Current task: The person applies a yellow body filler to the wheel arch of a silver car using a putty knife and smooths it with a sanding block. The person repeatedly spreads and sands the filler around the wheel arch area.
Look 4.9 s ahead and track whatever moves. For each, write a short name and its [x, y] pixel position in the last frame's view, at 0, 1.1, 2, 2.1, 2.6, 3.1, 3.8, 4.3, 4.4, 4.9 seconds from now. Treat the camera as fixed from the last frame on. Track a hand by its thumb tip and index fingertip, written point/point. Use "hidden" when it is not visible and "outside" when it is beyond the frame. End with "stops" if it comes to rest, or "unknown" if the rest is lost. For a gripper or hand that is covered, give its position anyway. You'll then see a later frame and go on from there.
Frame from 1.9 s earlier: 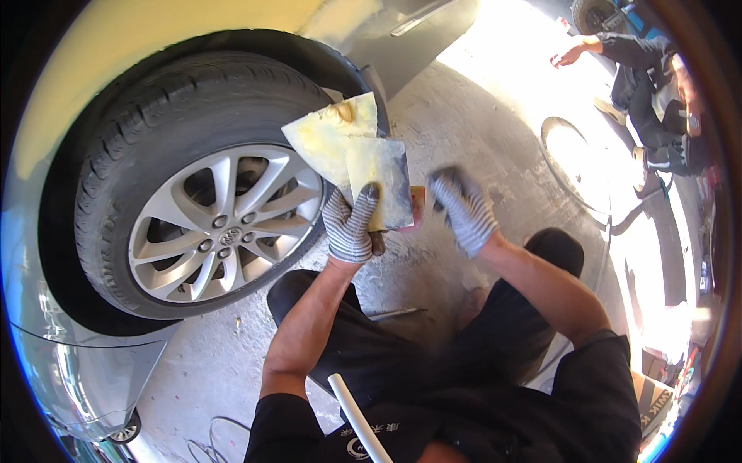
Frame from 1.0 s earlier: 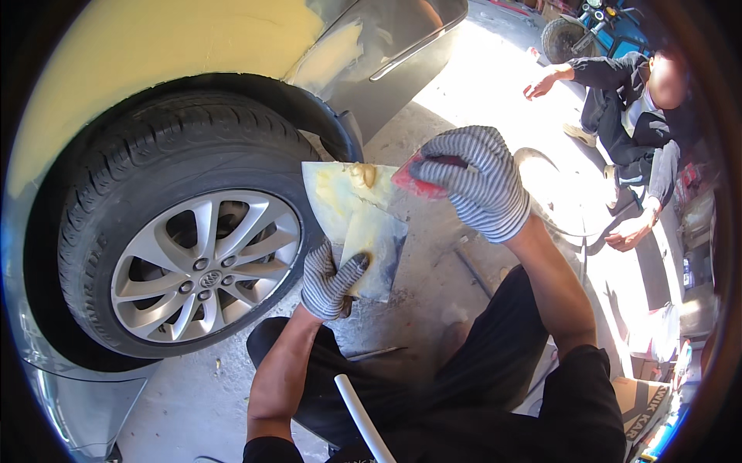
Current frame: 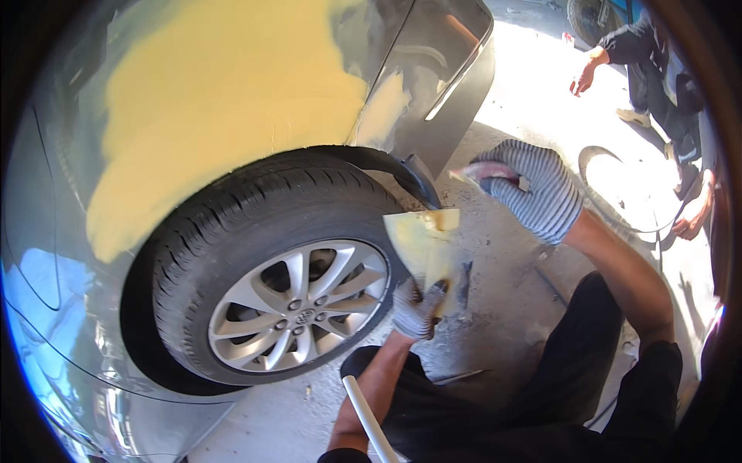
red plastic filler spreader: [485, 172] [370, 116] [335, 80] [323, 77] [309, 77] [299, 75] [316, 73] [335, 76] [337, 75] [359, 78]
pair of metal putty knives with yellow filler: [430, 257] [444, 249] [464, 252] [472, 249] [483, 253] [496, 247] stops
left hand: [442, 286]/[440, 271] [454, 271]/[452, 270] [470, 280]/[468, 276] [474, 281]/[473, 276] [487, 289]/[477, 291] [498, 285]/[488, 286] stops
right hand: [486, 187]/[479, 174] [391, 117]/[376, 99] [358, 76]/[333, 63] [348, 71]/[321, 64] [339, 75]/[310, 79] [328, 77]/[298, 79] [349, 76]/[317, 83] [363, 85]/[335, 85] [366, 85]/[339, 85] [383, 90]/[360, 88]

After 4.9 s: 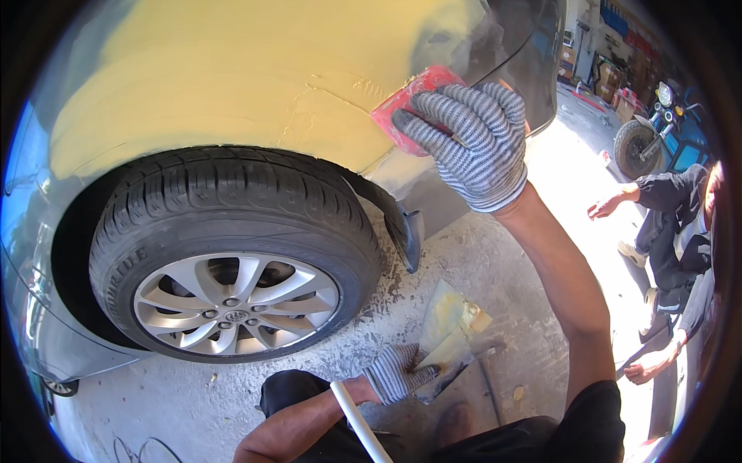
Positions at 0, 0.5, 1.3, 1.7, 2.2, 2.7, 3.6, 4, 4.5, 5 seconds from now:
red plastic filler spreader: [414, 109] [434, 127] [469, 126] [473, 231] [465, 285] [459, 268] [462, 248] [398, 164] [388, 159] [393, 166]
pair of metal putty knives with yellow filler: [450, 332] [450, 333] [437, 322] [403, 310] [383, 306] [382, 294] [341, 292] [306, 294] [304, 298] [310, 298]
left hand: [439, 371]/[427, 366] [439, 371]/[428, 364] [429, 358]/[427, 345] [401, 355]/[403, 331] [389, 347]/[388, 319] [394, 338]/[388, 322] [373, 329]/[362, 312] [342, 331]/[324, 312] [338, 336]/[328, 316] [342, 336]/[330, 322]
right hand: [431, 135]/[410, 121] [447, 157]/[425, 140] [475, 144]/[471, 117] [480, 236]/[475, 219] [475, 280]/[468, 272] [462, 264]/[458, 256] [464, 237]/[461, 228] [410, 155]/[408, 154] [397, 148]/[398, 147] [404, 150]/[403, 157]

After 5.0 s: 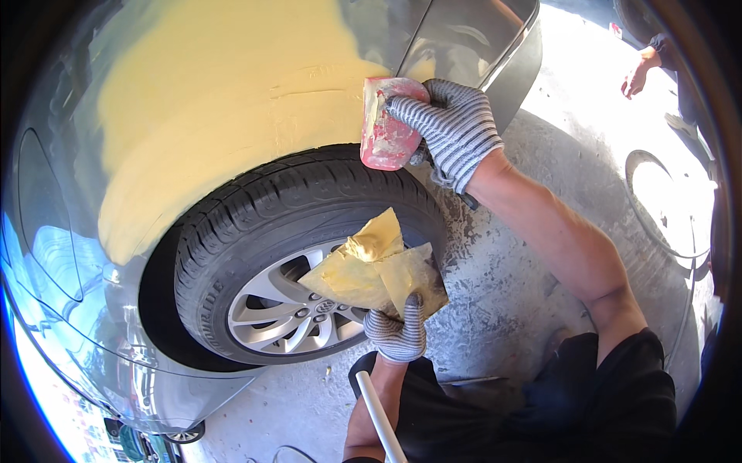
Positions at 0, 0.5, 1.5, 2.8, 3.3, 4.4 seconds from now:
red plastic filler spreader: [392, 123] [413, 126] [432, 119] [495, 254] [502, 183] [534, 226]
pair of metal putty knives with yellow filler: [376, 269] [379, 267] [375, 265] [443, 275] [462, 277] [454, 261]
left hand: [414, 294]/[402, 284] [419, 292]/[407, 281] [414, 290]/[397, 274] [425, 322]/[441, 289] [452, 328]/[458, 295] [451, 298]/[451, 277]
right hand: [392, 104]/[399, 109] [419, 107]/[422, 111] [436, 104]/[441, 110] [461, 229]/[458, 229] [518, 172]/[507, 152] [540, 214]/[534, 206]

